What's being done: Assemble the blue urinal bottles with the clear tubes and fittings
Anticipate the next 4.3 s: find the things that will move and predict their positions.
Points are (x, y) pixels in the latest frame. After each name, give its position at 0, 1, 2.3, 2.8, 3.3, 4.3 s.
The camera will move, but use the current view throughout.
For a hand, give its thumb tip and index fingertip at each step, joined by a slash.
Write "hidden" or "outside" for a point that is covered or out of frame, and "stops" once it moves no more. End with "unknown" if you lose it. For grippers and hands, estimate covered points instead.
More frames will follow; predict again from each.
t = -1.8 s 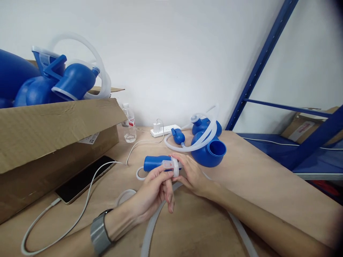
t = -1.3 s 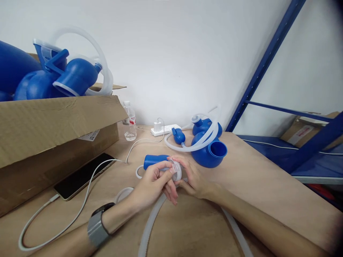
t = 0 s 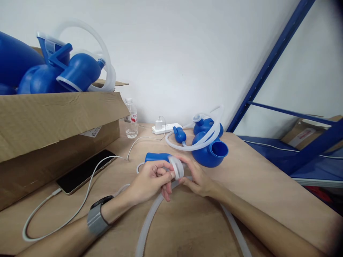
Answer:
long clear tube: (155, 207) (155, 207) (178, 161) hidden hidden (250, 203)
clear cap with tube fitting: (176, 168) (175, 162) (218, 148) hidden hidden (231, 142)
large blue urinal bottle: (209, 150) (209, 150) (209, 150) (209, 150) (209, 150) (204, 156)
left hand: (182, 172)/(175, 177) (163, 161)/(157, 168) (166, 209)/(169, 154) (182, 255)/(192, 183) (183, 217)/(197, 198) unknown
right hand: (178, 179)/(173, 154) (176, 170)/(172, 150) (202, 149)/(206, 144) unknown

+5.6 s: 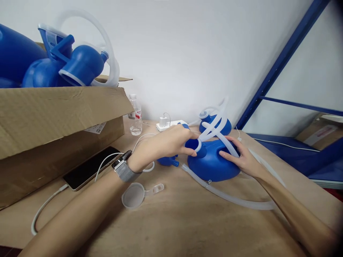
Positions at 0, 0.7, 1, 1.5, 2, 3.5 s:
large blue urinal bottle: (213, 161) (215, 161) (217, 162) (217, 162) (221, 161) (220, 161)
left hand: (196, 154)/(194, 146) (191, 154)/(202, 139) (192, 153)/(199, 140) (192, 156)/(197, 139) (191, 155)/(195, 141) (190, 150)/(188, 152)

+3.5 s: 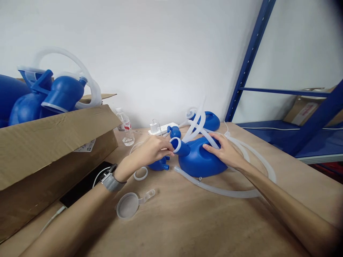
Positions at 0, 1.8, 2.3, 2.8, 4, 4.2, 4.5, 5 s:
blue receiver cup with handle and spout: (158, 165) (158, 165) (158, 165) (150, 162) (171, 178) (171, 178) (174, 181) (174, 170)
white plastic ring: (140, 173) (140, 173) (141, 173) (137, 156) (154, 176) (154, 176) (157, 180) (162, 164)
left hand: (174, 153)/(173, 155) (151, 165)/(158, 159) (143, 180)/(149, 172) (140, 155)/(142, 149) (155, 190)/(162, 165) (156, 193)/(161, 166) (158, 199)/(162, 167) (151, 201)/(156, 157)
right hand: (202, 143)/(203, 136) (204, 147)/(205, 133) (172, 172)/(166, 160) (154, 172)/(148, 152) (167, 190)/(165, 166) (168, 191)/(165, 167) (170, 195)/(165, 168) (170, 182)/(169, 159)

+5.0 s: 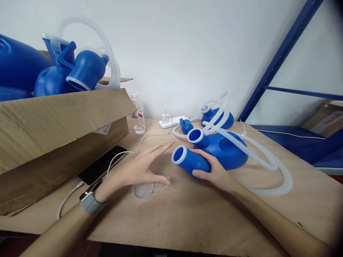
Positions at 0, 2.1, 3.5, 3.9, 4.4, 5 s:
blue receiver cup with handle and spout: (191, 161) (207, 167) (195, 162) (195, 175) (214, 204) (200, 191)
white plastic ring: (179, 154) (202, 146) hidden hidden hidden hidden
clear round lid with strap: (143, 190) (204, 141) (201, 145) (209, 167) (240, 219) (223, 206)
left hand: (170, 187)/(176, 146) (207, 165)/(215, 139) (184, 161)/(185, 152) (181, 166)/(190, 159) (188, 190)/(215, 181) (190, 175)/(205, 167)
right hand: (188, 172)/(185, 150) (222, 149)/(184, 161) (205, 162)/(189, 148) (228, 151)/(197, 164) (210, 189)/(197, 177) (195, 176)/(185, 166)

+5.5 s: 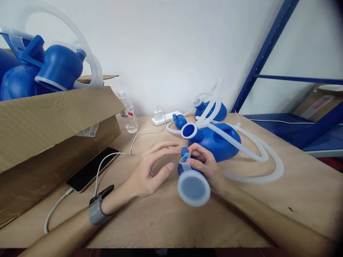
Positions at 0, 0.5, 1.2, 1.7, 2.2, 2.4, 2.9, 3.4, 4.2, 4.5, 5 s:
blue receiver cup with handle and spout: (186, 167) (187, 168) (185, 170) (185, 172) (184, 172) (184, 172) (184, 172) (185, 173) (184, 174) (184, 174) (182, 170)
clear round lid with strap: (193, 188) (179, 184) (179, 189) (178, 191) (179, 192) (180, 193) (180, 193) (181, 194) (181, 195) (180, 195) (175, 187)
left hand: (173, 163)/(182, 157) (181, 161)/(174, 169) (176, 164)/(171, 171) (177, 164)/(173, 170) (175, 169)/(172, 175) (176, 169)/(170, 176) (175, 169)/(169, 176) (176, 171)/(168, 178) (176, 174)/(168, 181) (178, 176)/(168, 182) (173, 165)/(166, 173)
right hand: (182, 160)/(188, 158) (178, 159)/(186, 159) (175, 161)/(184, 165) (179, 161)/(181, 170) (180, 165)/(184, 176) (180, 166)/(184, 176) (179, 167)/(181, 176) (180, 170)/(180, 177) (179, 171)/(178, 177) (180, 172)/(179, 178) (176, 168)/(175, 170)

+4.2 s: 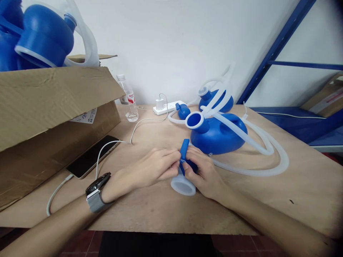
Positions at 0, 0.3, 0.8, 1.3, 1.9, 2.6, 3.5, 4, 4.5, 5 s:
long clear tube: (284, 165) (284, 165) (284, 165) (284, 165) (281, 162) (281, 159) (284, 156) (280, 155) (280, 152) (275, 143)
blue receiver cup with handle and spout: (188, 164) (187, 165) (185, 160) (178, 146) (154, 138) (158, 137) (162, 135) (166, 138) (155, 135) (139, 127)
clear round lid with strap: (183, 186) (183, 186) (177, 178) (167, 141) (151, 136) (140, 133) (141, 132) (141, 136) (131, 133) (114, 126)
left hand: (180, 164)/(170, 171) (181, 166)/(171, 172) (176, 155)/(168, 163) (178, 157)/(172, 130) (152, 125)/(145, 124) (154, 124)/(151, 126) (162, 144)/(154, 117) (170, 148)/(153, 120) (156, 140)/(143, 116) (137, 126)/(129, 111)
right hand: (182, 161)/(181, 167) (184, 162)/(182, 169) (179, 159)/(178, 160) (185, 154)/(178, 137) (186, 155)/(178, 145) (187, 148)/(179, 143) (193, 146)/(186, 139) (197, 149)/(186, 141) (182, 145)/(175, 133) (195, 144)/(190, 134)

